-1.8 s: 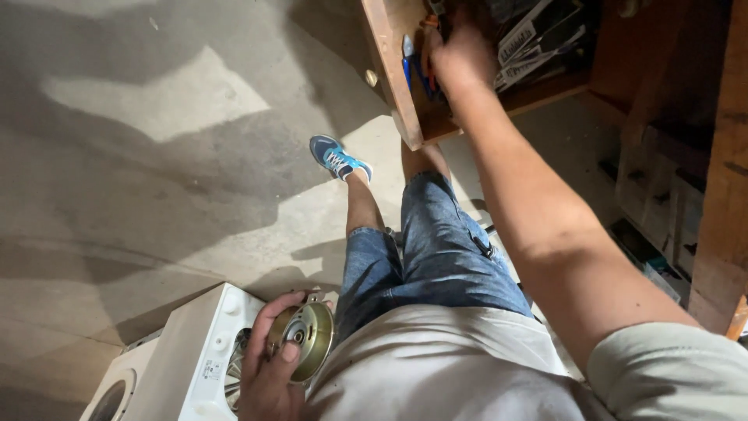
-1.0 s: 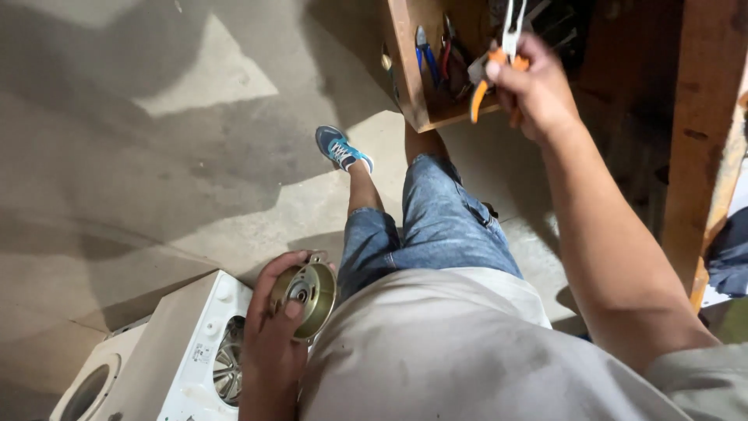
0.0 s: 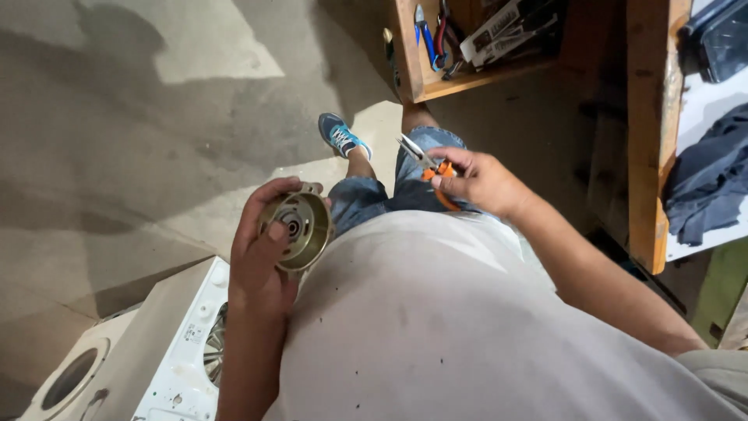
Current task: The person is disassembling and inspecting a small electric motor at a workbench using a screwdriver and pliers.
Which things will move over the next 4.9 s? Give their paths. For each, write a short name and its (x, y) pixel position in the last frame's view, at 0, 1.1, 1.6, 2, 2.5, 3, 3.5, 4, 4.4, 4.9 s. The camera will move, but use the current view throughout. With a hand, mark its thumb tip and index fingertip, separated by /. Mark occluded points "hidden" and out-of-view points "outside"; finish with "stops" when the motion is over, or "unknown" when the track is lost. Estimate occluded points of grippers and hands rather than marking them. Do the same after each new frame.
brass-coloured motor end cap: (296, 229) (301, 338) (368, 313) (372, 285) (406, 328) (445, 355) (434, 339) (408, 308) (408, 316) (439, 344)
orange-handled needle-nose pliers: (435, 171) (374, 293) (427, 293) (463, 270) (499, 300) (470, 299) (469, 312) (459, 330) (449, 312) (461, 319)
left hand: (280, 224)/(293, 184) (266, 357)/(305, 270) (311, 317)/(369, 261) (289, 287)/(369, 242) (330, 355)/(406, 275) (407, 407)/(447, 282) (402, 366)/(443, 277) (362, 319)/(409, 259) (347, 335)/(399, 273) (405, 371)/(435, 293)
right hand: (431, 190)/(426, 165) (390, 316)/(366, 280) (466, 312)/(425, 277) (480, 303)/(451, 272) (498, 335)/(480, 290) (469, 327)/(479, 292) (465, 343)/(461, 321) (460, 345)/(444, 334) (455, 334)/(438, 299) (481, 328)/(459, 289)

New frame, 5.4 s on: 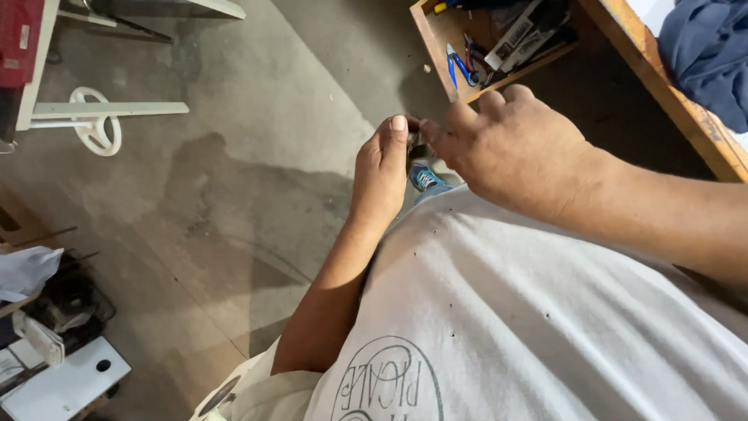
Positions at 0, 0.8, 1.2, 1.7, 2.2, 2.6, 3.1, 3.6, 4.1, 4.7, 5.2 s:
brass-coloured motor end cap: (414, 143) (398, 139) (398, 133) (391, 130) (398, 133) (406, 134) (396, 129) (396, 130) (390, 128) (347, 148) (209, 194)
orange-handled needle-nose pliers: (421, 151) (420, 145) (427, 153) (434, 128) (445, 166) (447, 166) (441, 164) (447, 161) (430, 160) (399, 189) (264, 212)
left hand: (398, 118)/(424, 126) (360, 113)/(393, 107) (359, 116)/(393, 102) (354, 101)/(383, 93) (358, 111)/(395, 99) (372, 105)/(402, 99) (359, 110)/(393, 96) (368, 134)/(384, 89) (359, 97)/(389, 100) (317, 136)/(341, 122) (183, 197)/(205, 177)
right hand: (462, 151)/(425, 124) (456, 162)/(423, 118) (452, 172)/(421, 140) (458, 160)/(416, 132) (447, 161)/(415, 153) (448, 165)/(417, 151) (437, 162)/(409, 147) (442, 176)/(415, 153) (428, 168)/(400, 134) (390, 173)/(365, 168) (245, 200)/(246, 195)

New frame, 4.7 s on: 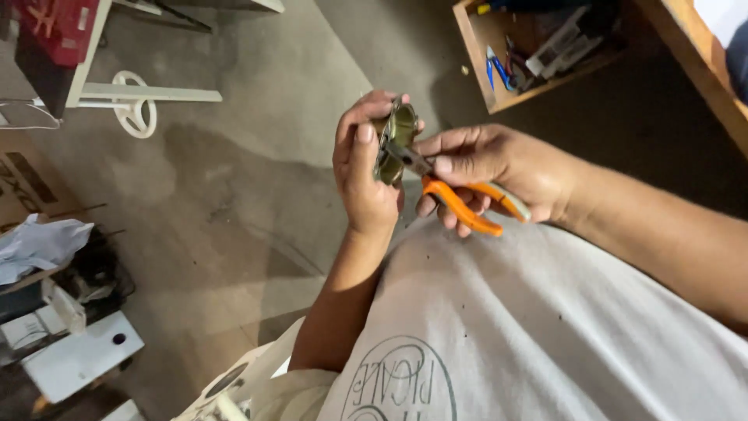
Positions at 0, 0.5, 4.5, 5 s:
brass-coloured motor end cap: (395, 140) (251, 178) outside outside
orange-handled needle-nose pliers: (442, 186) (301, 200) outside outside
left hand: (367, 127)/(390, 114) (227, 179)/(249, 162) outside outside
right hand: (435, 168)/(407, 163) (285, 187)/(284, 183) outside outside

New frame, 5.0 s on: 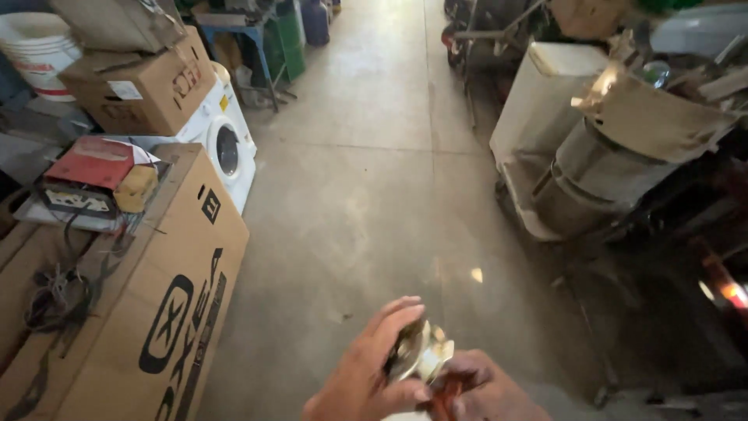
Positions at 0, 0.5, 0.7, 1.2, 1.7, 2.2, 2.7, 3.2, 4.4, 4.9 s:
brass-coloured motor end cap: (417, 353) (490, 360) outside outside outside outside outside hidden outside outside
orange-handled needle-nose pliers: (444, 395) (499, 410) outside outside outside outside hidden hidden hidden hidden
left hand: (418, 392)/(419, 312) (505, 360)/(500, 344) outside/(573, 412) outside outside outside outside unknown
right hand: (455, 412)/(422, 402) (480, 414)/(481, 383) outside outside outside outside unknown

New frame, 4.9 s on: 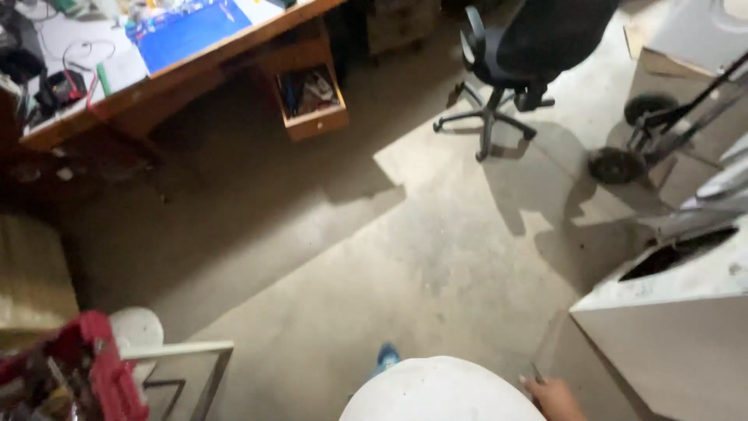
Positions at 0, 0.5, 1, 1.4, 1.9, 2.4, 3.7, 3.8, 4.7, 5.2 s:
brass-coloured motor end cap: (325, 402) (332, 214) (340, 119) (361, 2) outside outside outside outside outside outside
orange-handled needle-nose pliers: (538, 377) (523, 213) (513, 100) (495, 68) outside outside hidden hidden hidden hidden
left hand: (202, 349)/(227, 347) (328, 193)/(332, 203) (335, 104)/(342, 116) outside/(363, 0) outside outside outside outside outside outside

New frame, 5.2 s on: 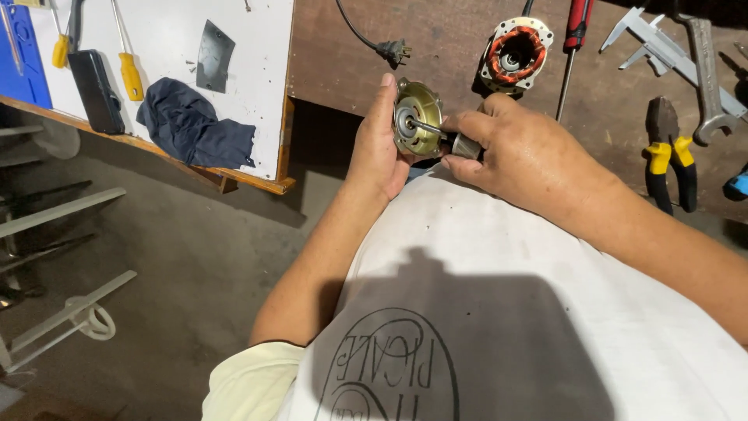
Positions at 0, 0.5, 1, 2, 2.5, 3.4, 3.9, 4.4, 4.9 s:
brass-coloured motor end cap: (417, 119) (430, 135) (427, 137) (421, 138) (416, 136) (416, 138) (422, 126) (465, 141) (450, 124)
steel motor rotor with shaft: (464, 143) (469, 145) (455, 144) (452, 136) (446, 140) (443, 132) (450, 111) (479, 119) (491, 114)
left hand: (389, 77)/(422, 95) (418, 90)/(443, 108) (411, 93)/(440, 113) (406, 100)/(428, 102) (394, 96)/(421, 110) (398, 96)/(426, 109) (412, 76)/(442, 100) (446, 88)/(485, 104) (431, 79)/(457, 102)
right hand: (448, 167)/(448, 123) (459, 164)/(459, 131) (436, 172)/(466, 133) (433, 134)/(449, 130) (433, 147)/(479, 150) (434, 157)/(477, 135) (484, 86)/(473, 27) unknown

